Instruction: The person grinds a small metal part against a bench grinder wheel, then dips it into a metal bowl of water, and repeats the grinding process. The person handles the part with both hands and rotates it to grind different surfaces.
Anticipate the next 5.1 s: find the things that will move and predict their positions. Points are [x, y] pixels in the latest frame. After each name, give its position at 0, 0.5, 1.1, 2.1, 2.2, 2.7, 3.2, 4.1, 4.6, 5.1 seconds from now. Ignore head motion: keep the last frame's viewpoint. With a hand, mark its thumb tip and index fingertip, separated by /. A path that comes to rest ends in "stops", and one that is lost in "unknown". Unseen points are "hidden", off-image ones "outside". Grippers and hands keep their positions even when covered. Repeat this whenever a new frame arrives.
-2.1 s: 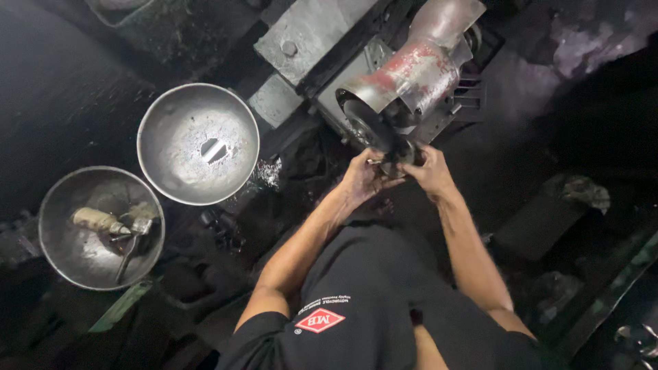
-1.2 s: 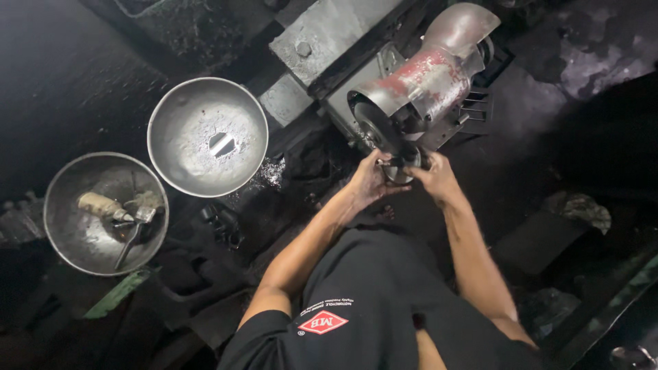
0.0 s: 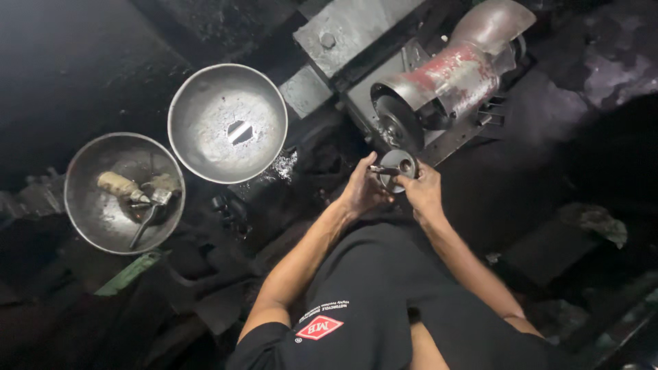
metal disc with shaft (crankshaft half): [396, 171] [403, 165] [394, 162] [437, 175] [430, 177] [389, 164] [390, 163] [413, 187] [393, 168] [398, 165]
left hand: [371, 154]/[398, 171] [369, 150]/[400, 156] [362, 157]/[393, 152] [389, 171]/[432, 174] [384, 175]/[425, 174] [348, 152]/[387, 152] [353, 155]/[385, 151] [372, 177]/[414, 167] [361, 158]/[387, 155] [366, 161]/[395, 161]
right hand: [396, 179]/[398, 165] [401, 169]/[405, 164] [392, 166]/[405, 144] [428, 187]/[458, 170] [424, 194]/[459, 174] [387, 173]/[399, 161] [389, 172]/[406, 152] [396, 204]/[426, 167] [395, 173]/[396, 166] [400, 176]/[410, 153]

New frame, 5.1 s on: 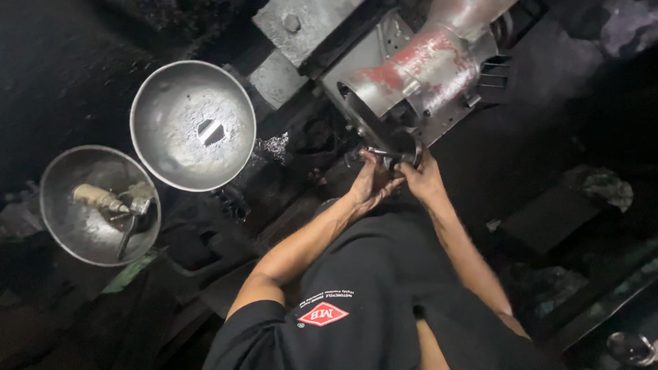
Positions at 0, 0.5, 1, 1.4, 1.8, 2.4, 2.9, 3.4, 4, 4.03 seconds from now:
metal disc with shaft (crankshaft half): [400, 154] [439, 171] [402, 161] [395, 160] [405, 165] [431, 175] [398, 159] [409, 160] [435, 173] [432, 175]
left hand: [367, 154]/[397, 150] [392, 170]/[434, 161] [357, 156]/[396, 148] [355, 151]/[390, 142] [367, 149]/[407, 148] [382, 165]/[421, 171] [360, 153]/[398, 143] [372, 153]/[406, 150] [393, 172]/[433, 168] [393, 172]/[431, 169]
right hand: [403, 164]/[412, 139] [429, 189]/[464, 154] [399, 169]/[405, 156] [391, 169]/[406, 140] [400, 175]/[414, 152] [421, 185]/[443, 158] [396, 164]/[409, 136] [404, 167]/[420, 141] [428, 195]/[464, 171] [422, 195]/[455, 169]

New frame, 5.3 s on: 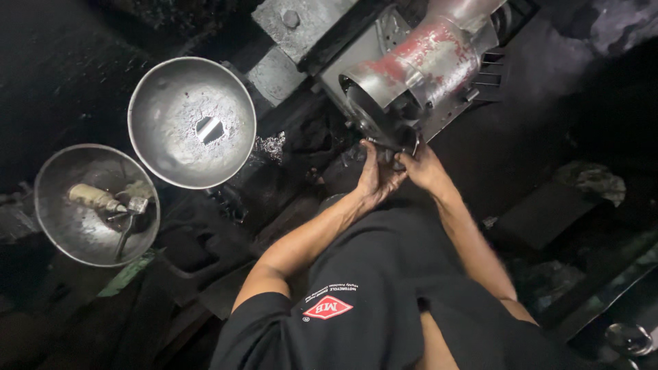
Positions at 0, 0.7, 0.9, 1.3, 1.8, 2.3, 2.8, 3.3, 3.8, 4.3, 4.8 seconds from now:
metal disc with shaft (crankshaft half): [401, 149] [423, 171] [404, 152] [396, 147] [423, 158] [405, 155] [402, 148] [411, 155] [402, 166] [395, 146] [422, 154]
left hand: [362, 141]/[402, 143] [387, 164]/[420, 154] [363, 146]/[405, 143] [356, 138]/[394, 134] [384, 152]/[417, 152] [369, 149]/[409, 147] [359, 140]/[396, 130] [371, 146]/[411, 154] [366, 164]/[403, 149] [354, 145]/[389, 141] [387, 150]/[414, 155]
right hand: [400, 157]/[412, 130] [415, 179]/[436, 147] [400, 159]/[410, 141] [392, 152]/[407, 129] [415, 169]/[440, 151] [405, 168]/[403, 148] [400, 159]/[415, 127] [408, 172]/[433, 146] [401, 182]/[402, 162] [394, 155]/[395, 146] [418, 164]/[421, 148]

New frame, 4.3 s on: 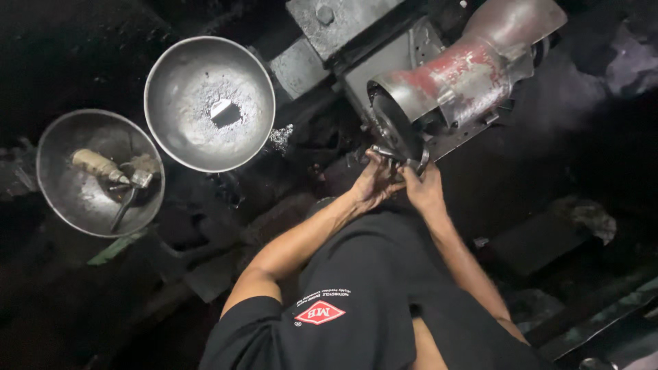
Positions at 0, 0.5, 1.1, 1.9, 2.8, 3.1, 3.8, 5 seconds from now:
metal disc with shaft (crankshaft half): [408, 160] [435, 172] [410, 163] [429, 169] [423, 169] [388, 184] [202, 262] [151, 260]
dark-handled cleaning brush: [129, 200] [129, 200] [129, 200] [129, 200] [129, 200] [129, 200] [129, 200] [166, 172]
left hand: [369, 154]/[403, 154] [401, 163]/[426, 172] [370, 156]/[413, 156] [389, 156]/[430, 165] [420, 157]/[427, 162] [383, 174]/[391, 179] [196, 239]/[213, 220] [124, 266]/[135, 234]
right hand: [406, 168]/[408, 160] [429, 181]/[434, 166] [405, 173]/[418, 152] [422, 179]/[445, 155] [422, 160]/[424, 150] [390, 188]/[389, 173] [184, 278]/[178, 267] [182, 163]/[157, 165]

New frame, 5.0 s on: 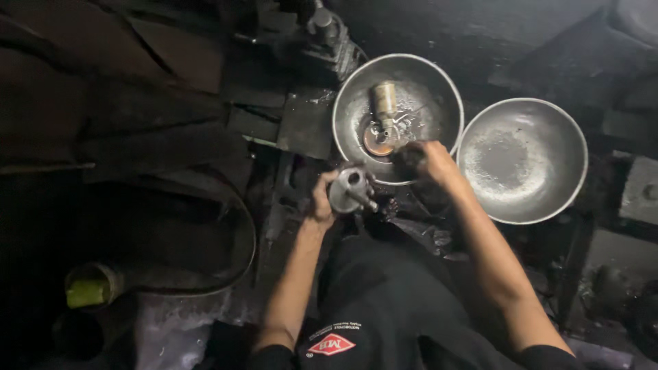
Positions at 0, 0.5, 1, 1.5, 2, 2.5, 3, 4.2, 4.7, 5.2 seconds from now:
metal disc with shaft (crankshaft half): [350, 191] [372, 167] [377, 165] [374, 141] [357, 143] [372, 156] [375, 166] [375, 163] [377, 166] [369, 159]
dark-handled cleaning brush: [409, 156] [437, 134] [434, 137] [390, 191] [419, 184] [406, 172] [410, 180] [422, 162] [429, 155] [470, 158]
left hand: [333, 171]/[363, 165] [357, 145]/[379, 145] [368, 137]/[393, 143] [352, 127]/[371, 123] [333, 128]/[358, 116] [353, 136]/[375, 130] [358, 144]/[384, 138] [373, 148]/[369, 139] [362, 144]/[379, 139] [352, 140]/[375, 144]
right hand: [419, 164]/[406, 143] [425, 142]/[421, 134] [423, 159]/[419, 145] [387, 195]/[382, 176] [405, 185]/[406, 180] [403, 183]/[401, 170] [401, 176]/[401, 170] [402, 161]/[411, 157] [408, 156]/[414, 154] [444, 155]/[457, 155]

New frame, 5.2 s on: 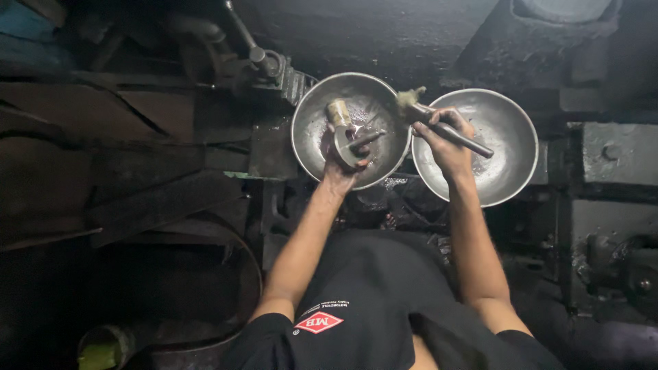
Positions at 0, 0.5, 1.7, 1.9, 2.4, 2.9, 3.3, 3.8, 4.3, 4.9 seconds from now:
metal disc with shaft (crankshaft half): [350, 146] [344, 133] [365, 129] [364, 133] [366, 151] [379, 152] [369, 145] [365, 140] [341, 121] [322, 121]
dark-handled cleaning brush: [442, 125] [381, 173] [427, 135] [430, 134] [388, 167] [455, 119] [402, 148] [407, 145] [399, 154] [354, 149]
left hand: [329, 129]/[354, 131] [325, 120]/[357, 125] [338, 125]/[355, 117] [335, 128]/[356, 119] [336, 132]/[382, 139] [350, 136]/[359, 133] [342, 127]/[351, 125] [344, 121]/[361, 118] [339, 116]/[322, 110] [314, 111]/[320, 109]
right hand: [418, 127]/[430, 124] [375, 171]/[370, 167] [404, 145]/[410, 140] [406, 140]/[409, 137] [378, 164]/[381, 161] [426, 130]/[433, 123] [390, 152]/[392, 146] [401, 144]/[398, 140] [396, 155]/[389, 146] [342, 124]/[356, 126]

